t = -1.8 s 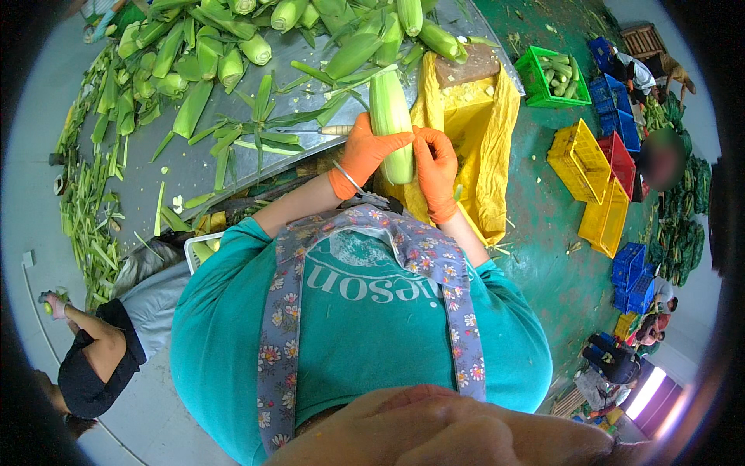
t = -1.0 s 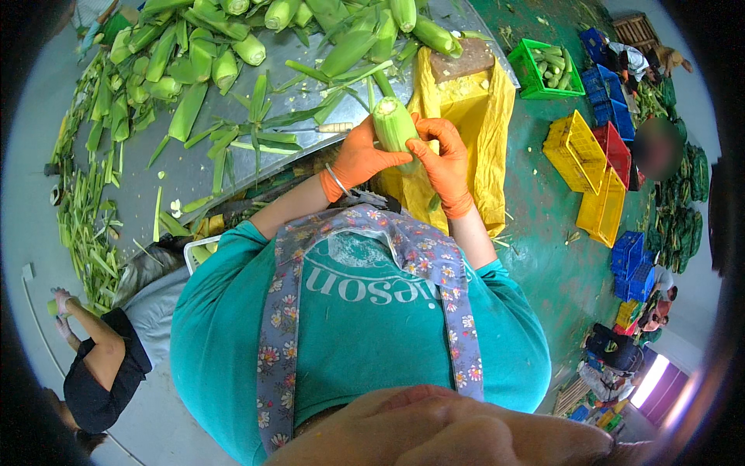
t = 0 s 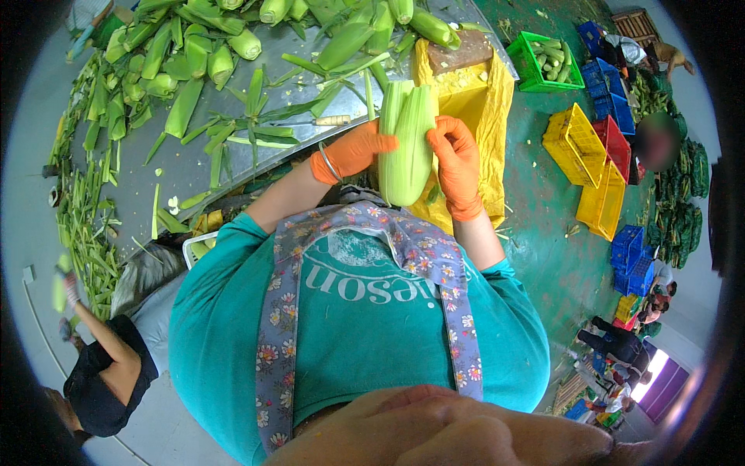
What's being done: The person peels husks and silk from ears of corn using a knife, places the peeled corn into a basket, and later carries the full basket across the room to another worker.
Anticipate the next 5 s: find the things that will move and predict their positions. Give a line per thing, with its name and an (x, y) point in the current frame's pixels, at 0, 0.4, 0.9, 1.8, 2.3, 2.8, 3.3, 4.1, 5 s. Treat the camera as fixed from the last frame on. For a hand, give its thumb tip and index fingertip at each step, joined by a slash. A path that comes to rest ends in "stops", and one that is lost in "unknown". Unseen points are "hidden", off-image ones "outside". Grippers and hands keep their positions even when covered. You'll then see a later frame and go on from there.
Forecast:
pale green ear of corn: (397, 142) (350, 103) (391, 108) (386, 122) (389, 128) (379, 122) (360, 131) (326, 156) (420, 172)
knife with pale handle: (324, 121) (324, 121) (324, 121) (324, 121) (324, 121) (324, 121) (333, 108) (350, 86) (452, 155)
pale green corn husk leaf: (419, 134) (495, 151) hidden hidden hidden hidden hidden hidden hidden
left hand: (402, 147)/(419, 122) (325, 72)/(356, 74) (378, 98)/(390, 86) (402, 150)/(398, 121) (398, 159)/(404, 120) (385, 141)/(392, 108) (367, 137)/(372, 113) (334, 140)/(344, 128) (441, 171)/(443, 168)
right hand: (428, 133)/(430, 133) (511, 130)/(511, 129) (402, 127)/(395, 113) (407, 129)/(410, 127) (403, 125)/(401, 110) (436, 105)/(414, 99) (425, 119)/(429, 106) (375, 110)/(371, 96) (459, 175)/(464, 165)

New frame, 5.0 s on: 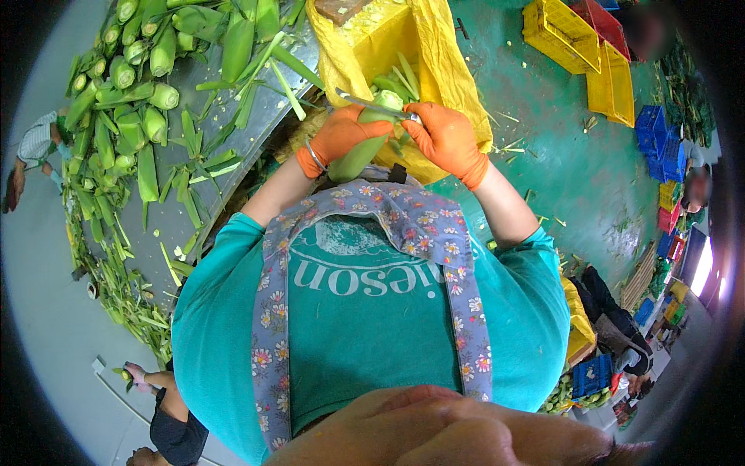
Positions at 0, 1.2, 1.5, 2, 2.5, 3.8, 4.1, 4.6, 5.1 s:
pale green ear of corn: (365, 136) (368, 132) (369, 130) (373, 133) (362, 131) (379, 101) (351, 100) (279, 140) (253, 277)
knife with pale handle: (384, 110) (459, 113) (405, 106) (382, 114) (460, 117) (368, 99) (441, 91) (403, 73) (325, 98)
left hand: (387, 128)/(393, 119) (373, 119)/(379, 105) (378, 131)/(380, 97) (394, 140)/(395, 115) (382, 126)/(380, 112) (383, 112)/(380, 98) (364, 105)/(345, 83) (311, 127)/(285, 104) (272, 268)/(263, 276)
right hand: (404, 126)/(409, 111) (469, 117)/(466, 122) (425, 123)/(422, 106) (406, 129)/(406, 108) (474, 131)/(478, 127) (392, 115)/(396, 99) (449, 102)/(455, 102) (413, 85)/(415, 81) (344, 106)/(339, 98)

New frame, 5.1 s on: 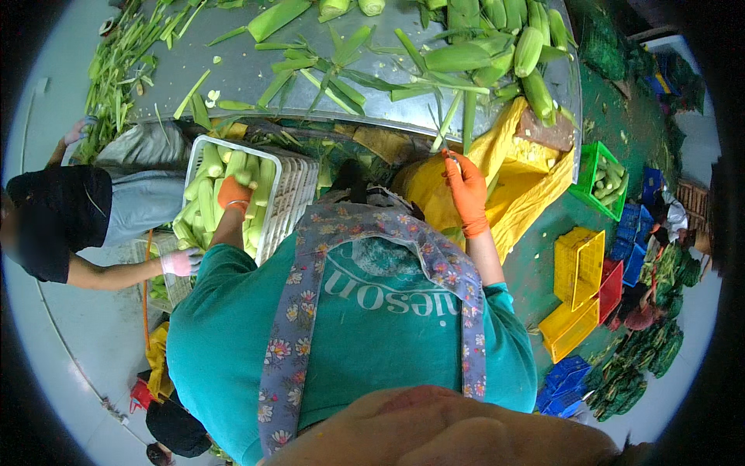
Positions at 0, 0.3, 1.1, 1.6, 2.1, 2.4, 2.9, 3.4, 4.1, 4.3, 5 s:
knife with pale handle: (445, 146) (430, 129) (413, 80) (412, 83) stops
dark green unhusked ear of corn: (278, 17) (278, 17) (276, 21) (302, 90) (292, 186) (299, 239) (327, 314) (311, 326) (316, 315) (314, 318) (299, 311)
peeled ear of corn: hidden hidden hidden hidden hidden hidden (327, 209) (334, 204) (237, 256) (240, 251) (249, 248)
left hand: (253, 186)/(240, 182) (272, 126)/(255, 108) (277, 40)/(266, 17) (306, 108)/(305, 73) (297, 192)/(308, 165) (273, 226)/(297, 213) (318, 305)/(337, 304) (298, 324)/(322, 320) (308, 307)/(323, 308) (304, 312)/(319, 310) (288, 306)/(304, 301)
right hand: (448, 163)/(447, 154) (431, 149)/(437, 141) (417, 108)/(424, 87) (309, 67)/(302, 39) (299, 145)/(301, 139) (296, 226)/(298, 221) (347, 222)/(354, 224) (337, 215)/(346, 206) (249, 251)/(220, 246) (248, 250)/(228, 251) (229, 242)/(235, 234)

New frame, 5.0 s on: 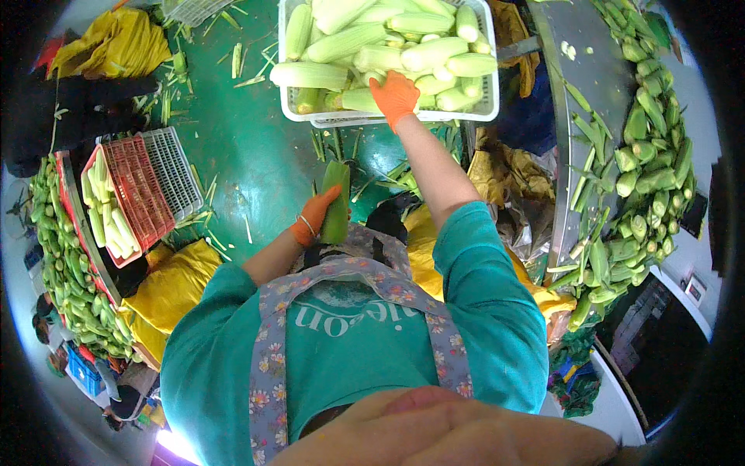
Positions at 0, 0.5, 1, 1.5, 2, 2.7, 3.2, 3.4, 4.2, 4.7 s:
dark green unhusked ear of corn: (335, 202) (310, 199) (309, 204) (308, 136) (294, 90) (297, 116) (457, 168) (539, 230) (613, 153) hidden
peeled ear of corn: (367, 100) (342, 100) (342, 100) hidden hidden hidden hidden hidden hidden hidden
left hand: (334, 186)/(345, 197) (305, 184)/(321, 195) (302, 189)/(319, 199) (312, 125)/(308, 124) (295, 74)/(299, 75) (294, 99)/(309, 98) (471, 158)/(467, 164) (549, 224)/(545, 222) (415, 78)/(405, 77) (352, 107)/(346, 110)
right hand: (379, 78)/(388, 82) (336, 68)/(340, 66) (359, 72)/(361, 75) (360, 73)/(357, 75) (322, 74)/(317, 76) (475, 251)/(478, 249) (511, 312)/(523, 316) (537, 269)/(540, 248) (601, 166)/(619, 172) (547, 60)/(550, 46)

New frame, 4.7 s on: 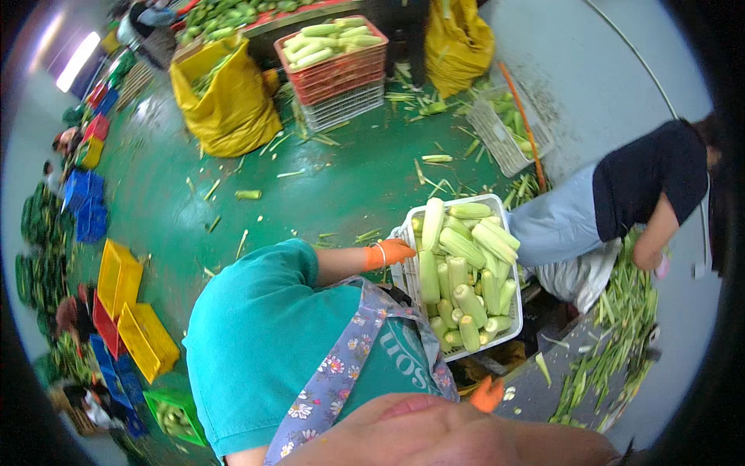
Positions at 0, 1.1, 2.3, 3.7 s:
white plastic basket of peeled corn: (463, 275) (463, 275) (463, 275) (468, 248)
left hand: (412, 253)/(406, 250) (296, 291)/(291, 289) (305, 266)/(298, 271) (298, 299)/(294, 291)
right hand: (489, 378)/(501, 378) (436, 236)/(455, 223) (423, 221)/(446, 211) (471, 317)/(468, 311)

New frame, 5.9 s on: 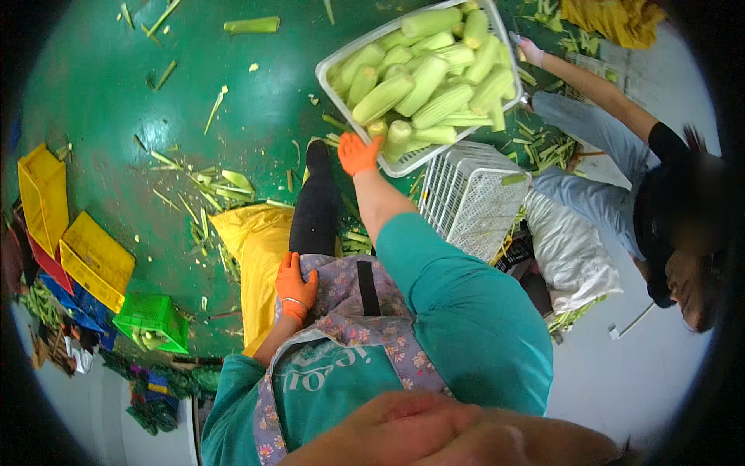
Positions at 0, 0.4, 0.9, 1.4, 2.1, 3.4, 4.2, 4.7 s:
left hand: (313, 271)/(295, 254) (304, 256)/(291, 247) (224, 249)/(223, 248) (157, 226)/(166, 224) (108, 205)/(120, 206) unknown
right hand: (383, 139)/(359, 132) (396, 195)/(398, 208) (418, 159)/(416, 165) (315, 113)/(327, 120) unknown

